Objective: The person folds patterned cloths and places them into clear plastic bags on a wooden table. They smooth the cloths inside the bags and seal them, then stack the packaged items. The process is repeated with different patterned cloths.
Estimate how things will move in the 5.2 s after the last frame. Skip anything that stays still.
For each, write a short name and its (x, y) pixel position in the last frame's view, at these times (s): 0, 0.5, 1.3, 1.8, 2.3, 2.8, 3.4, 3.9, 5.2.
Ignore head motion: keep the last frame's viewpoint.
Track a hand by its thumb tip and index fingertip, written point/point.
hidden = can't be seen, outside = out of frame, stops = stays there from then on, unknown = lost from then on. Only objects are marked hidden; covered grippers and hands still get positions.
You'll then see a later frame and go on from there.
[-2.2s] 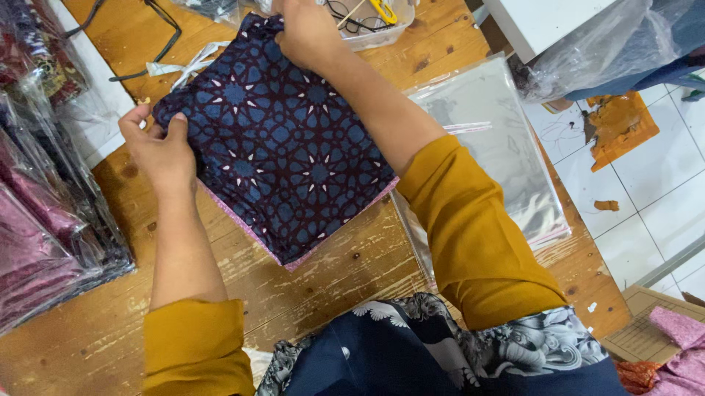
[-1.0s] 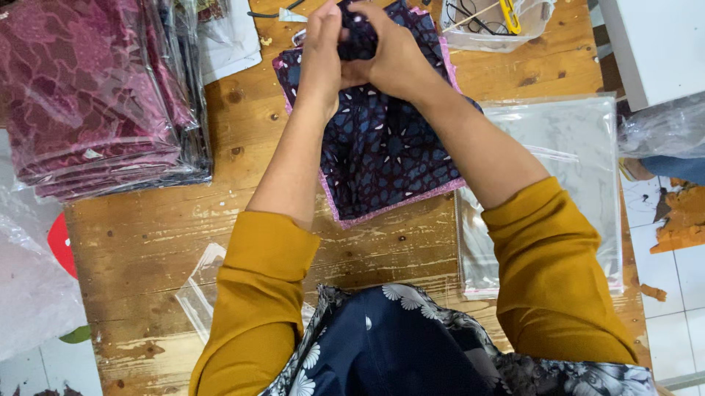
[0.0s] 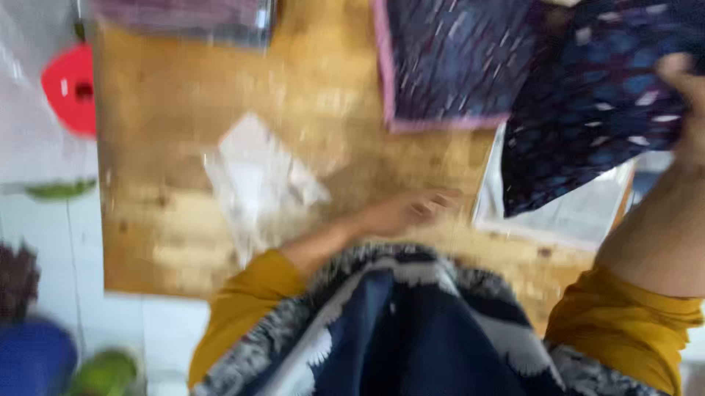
navy star-patterned cloth: (595, 99) (460, 251) (439, 299) (412, 296) (331, 288) (353, 283) (416, 313) (365, 262) (365, 227)
clear plastic bag: (260, 187) (269, 205) (267, 211) (266, 195) (281, 205) (267, 202) (275, 187) (245, 197) (300, 160)
left hand: (431, 217)/(446, 185) (294, 259)/(290, 245) (296, 248)/(304, 234) (297, 240)/(304, 225) (349, 248)/(349, 226) (320, 245)/(319, 223) (318, 234)/(324, 219) (311, 240)/(310, 216) (343, 216)/(338, 205)
right hand: (647, 66)/(667, 35) (480, 248)/(495, 216) (456, 298)/(466, 269) (428, 293)/(433, 267) (340, 296)/(327, 276) (366, 283)/(363, 271) (442, 332)/(424, 322) (352, 254)/(330, 242) (349, 199)/(344, 176)

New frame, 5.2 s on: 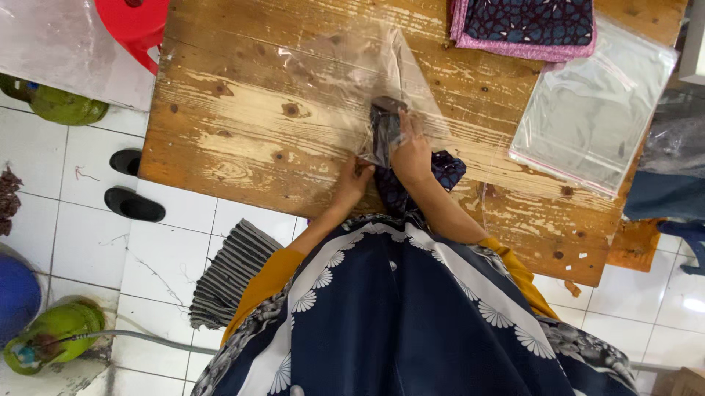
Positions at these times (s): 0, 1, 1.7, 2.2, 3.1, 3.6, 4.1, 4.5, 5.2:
navy star-patterned cloth: (405, 165) (392, 150) (401, 140) (386, 144) (371, 150) (381, 163) (407, 184) (424, 219) (434, 269)
clear plastic bag: (363, 88) (328, 88) (348, 104) (352, 108) (353, 98) (357, 106) (383, 123) (402, 173) (413, 215)
left hand: (371, 168)/(366, 159) (333, 153)/(327, 146) (326, 159)/(316, 155) (344, 169)/(323, 158) (325, 168)/(322, 168) (340, 181)/(337, 178) (350, 186)/(372, 192) (343, 214)/(358, 223) (347, 255)/(366, 257)
right hand: (394, 139)/(400, 111) (368, 151)/(384, 102) (370, 184)/(360, 161) (438, 167)/(432, 150) (417, 141)/(419, 132) (426, 156)/(419, 150) (463, 158)/(451, 166) (486, 196)/(466, 210) (495, 231)/(474, 241)

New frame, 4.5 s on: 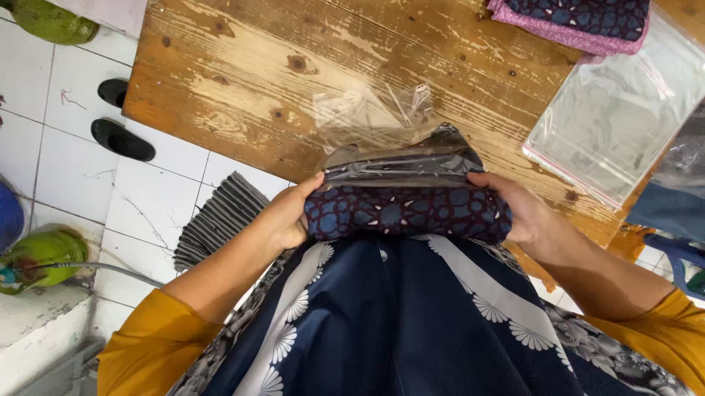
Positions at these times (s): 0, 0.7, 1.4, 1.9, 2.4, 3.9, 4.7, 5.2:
navy star-patterned cloth: (405, 192) (406, 244) (392, 305) (389, 214) (369, 109) (366, 101) (392, 133) (378, 138)
clear plastic bag: (391, 141) (394, 186) (394, 279) (390, 207) (369, 109) (365, 101) (392, 131) (378, 141)
left hand: (321, 174)/(337, 187) (318, 216)/(338, 222) (300, 286)/(317, 292) (285, 213)/(290, 213) (332, 181)/(320, 162) (313, 168)/(294, 151) (291, 115)/(284, 111) (316, 193)/(306, 175)
right hand: (473, 178)/(451, 190) (475, 215)/(453, 223) (477, 302)/(468, 302) (472, 220)/(462, 211) (419, 165)/(434, 140) (421, 156)/(439, 142) (485, 100)/(486, 80) (446, 177)/(454, 161)

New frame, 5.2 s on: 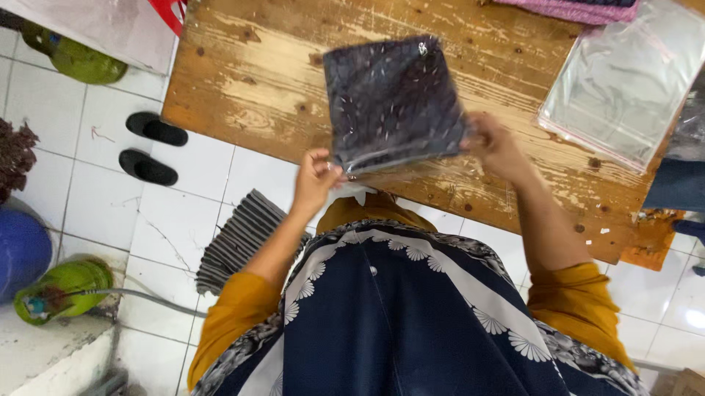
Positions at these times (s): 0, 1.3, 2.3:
navy star-patterned cloth: (393, 105) (362, 82) (368, 78)
clear plastic bag: (393, 108) (363, 87) (368, 81)
left hand: (337, 167)/(326, 151) (327, 152)/(319, 143) (360, 151)/(362, 141)
right hand: (464, 134)/(470, 118) (424, 111)/(435, 96) (385, 157)/(378, 136)

